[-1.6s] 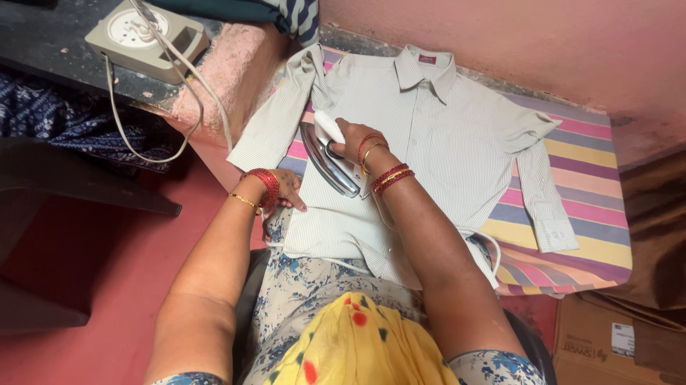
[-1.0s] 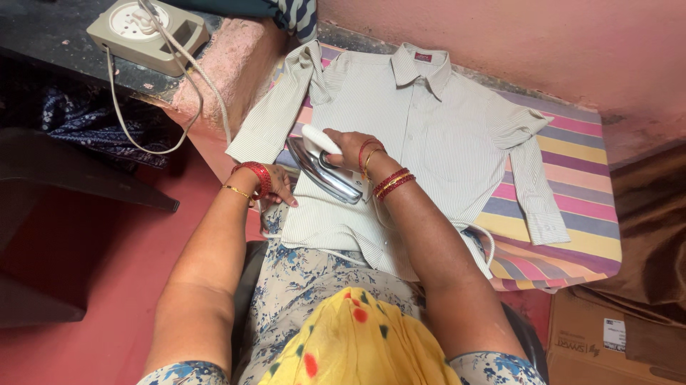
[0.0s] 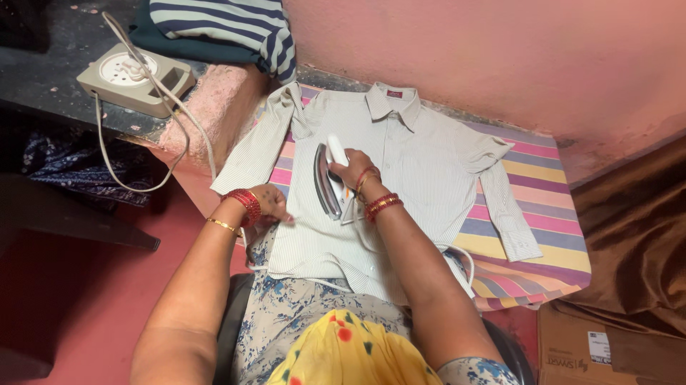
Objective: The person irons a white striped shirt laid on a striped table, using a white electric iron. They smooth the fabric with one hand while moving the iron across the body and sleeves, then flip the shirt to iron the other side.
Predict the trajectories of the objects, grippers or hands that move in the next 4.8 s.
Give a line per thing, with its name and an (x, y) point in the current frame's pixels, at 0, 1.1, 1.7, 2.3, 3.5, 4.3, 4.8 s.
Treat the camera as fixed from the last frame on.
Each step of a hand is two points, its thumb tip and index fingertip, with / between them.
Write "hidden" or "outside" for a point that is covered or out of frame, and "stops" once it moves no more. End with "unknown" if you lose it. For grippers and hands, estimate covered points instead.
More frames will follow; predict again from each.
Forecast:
white electric iron: (334, 179) (338, 192) (338, 175) (335, 134) (360, 134) (370, 141) (365, 144)
left hand: (291, 222)/(274, 216) (317, 190)/(314, 176) (342, 177)/(327, 156) (333, 130)/(325, 110) (360, 129)/(354, 109) (368, 138)/(371, 117) (357, 137)/(368, 119)
right hand: (331, 167)/(341, 160) (348, 166)/(364, 161) (425, 340)/(422, 320) (415, 342)/(410, 325) (415, 348)/(408, 334) (421, 342)/(413, 329) (418, 343)/(413, 329)

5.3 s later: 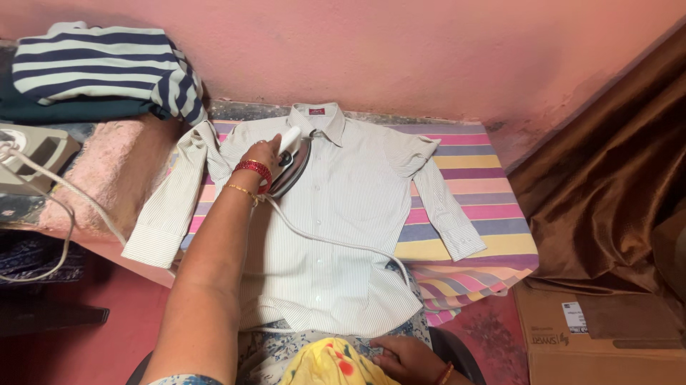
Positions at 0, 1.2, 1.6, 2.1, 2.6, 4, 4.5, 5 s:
white electric iron: (286, 164) (282, 191) (280, 193) (272, 219) (270, 227) (269, 249) (266, 257) (253, 239)
left hand: (278, 159)/(279, 138) (270, 186)/(283, 163) (270, 187)/(282, 164) (254, 215)/(271, 189) (252, 224)/(271, 197) (249, 253)/(268, 222) (248, 262)/(269, 231) (232, 242)/(244, 211)

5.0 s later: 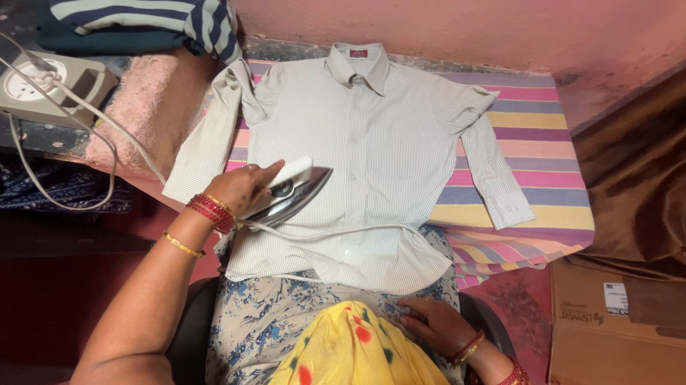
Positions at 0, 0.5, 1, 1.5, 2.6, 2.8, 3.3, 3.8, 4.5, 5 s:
white electric iron: (289, 191) (271, 155) (245, 174) (250, 170) (285, 113) (287, 107) (295, 113) (300, 109) (323, 99) (326, 124)
left hand: (269, 192)/(282, 162) (260, 155)/(257, 125) (237, 173)/(224, 142) (242, 169)/(229, 139) (280, 113)/(267, 86) (284, 107)/(271, 79) (289, 112)/(279, 83) (297, 107)/(288, 80) (319, 98)/(309, 70) (320, 117)/(316, 91)

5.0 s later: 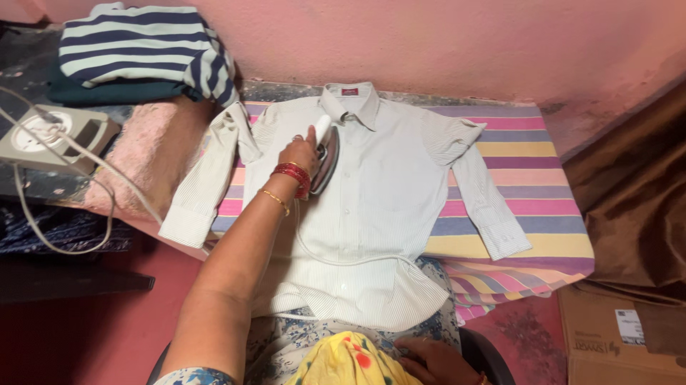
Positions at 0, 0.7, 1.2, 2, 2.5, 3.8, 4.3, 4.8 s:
white electric iron: (320, 156) (315, 173) (248, 194) (274, 214) (306, 195) (295, 201) (362, 198) (378, 179)
left hand: (313, 151)/(309, 126) (313, 170)/(304, 142) (241, 194)/(229, 167) (277, 216)/(254, 183) (322, 184)/(287, 161) (262, 201)/(258, 181) stops
right hand: (403, 363)/(398, 343) (413, 348)/(405, 331) (406, 357)/(398, 335) (403, 360)/(399, 341) (404, 355)/(401, 340) (299, 205)/(307, 185) (365, 200)/(370, 178) (378, 176)/(385, 166)

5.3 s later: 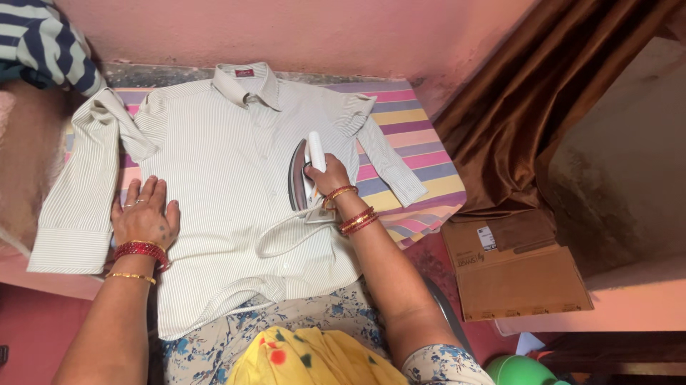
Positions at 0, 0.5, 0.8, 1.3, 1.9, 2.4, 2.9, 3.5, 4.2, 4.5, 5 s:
white electric iron: (310, 175) (337, 172) (351, 168) (336, 168) (362, 176) (363, 181) (358, 177) (342, 159) (308, 157) (295, 145) (293, 137)
right hand: (308, 169)/(318, 161) (334, 166)/(344, 161) (349, 160)/(359, 157) (333, 158)/(341, 155) (363, 165)/(366, 162) (362, 172)/(363, 165) (359, 169)/(359, 161) (342, 153)/(348, 142) (311, 148)/(312, 135) (297, 137)/(302, 124) (296, 128)/(300, 117)

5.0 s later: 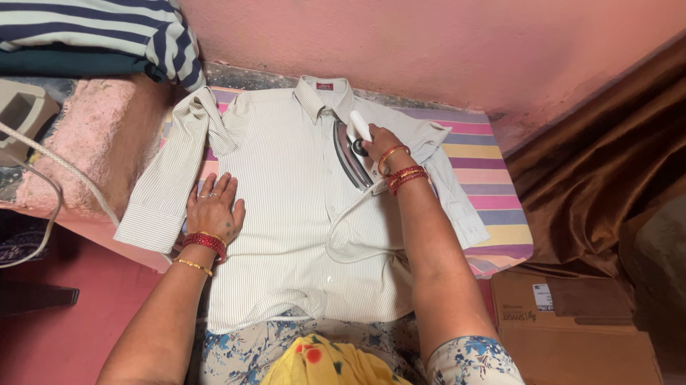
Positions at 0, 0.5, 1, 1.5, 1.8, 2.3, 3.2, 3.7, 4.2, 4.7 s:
white electric iron: (357, 151) (353, 150) (352, 145) (357, 139) (356, 129) (354, 126) (383, 130) (379, 152) (379, 150) (373, 133)
right hand: (362, 143)/(368, 133) (359, 141)/(361, 123) (358, 137)/(363, 123) (361, 133)/(370, 125) (360, 120)/(369, 115) (360, 116)/(373, 112) (380, 124)/(402, 117) (383, 147)/(403, 133) (383, 143)/(394, 134) (377, 125)/(386, 115)

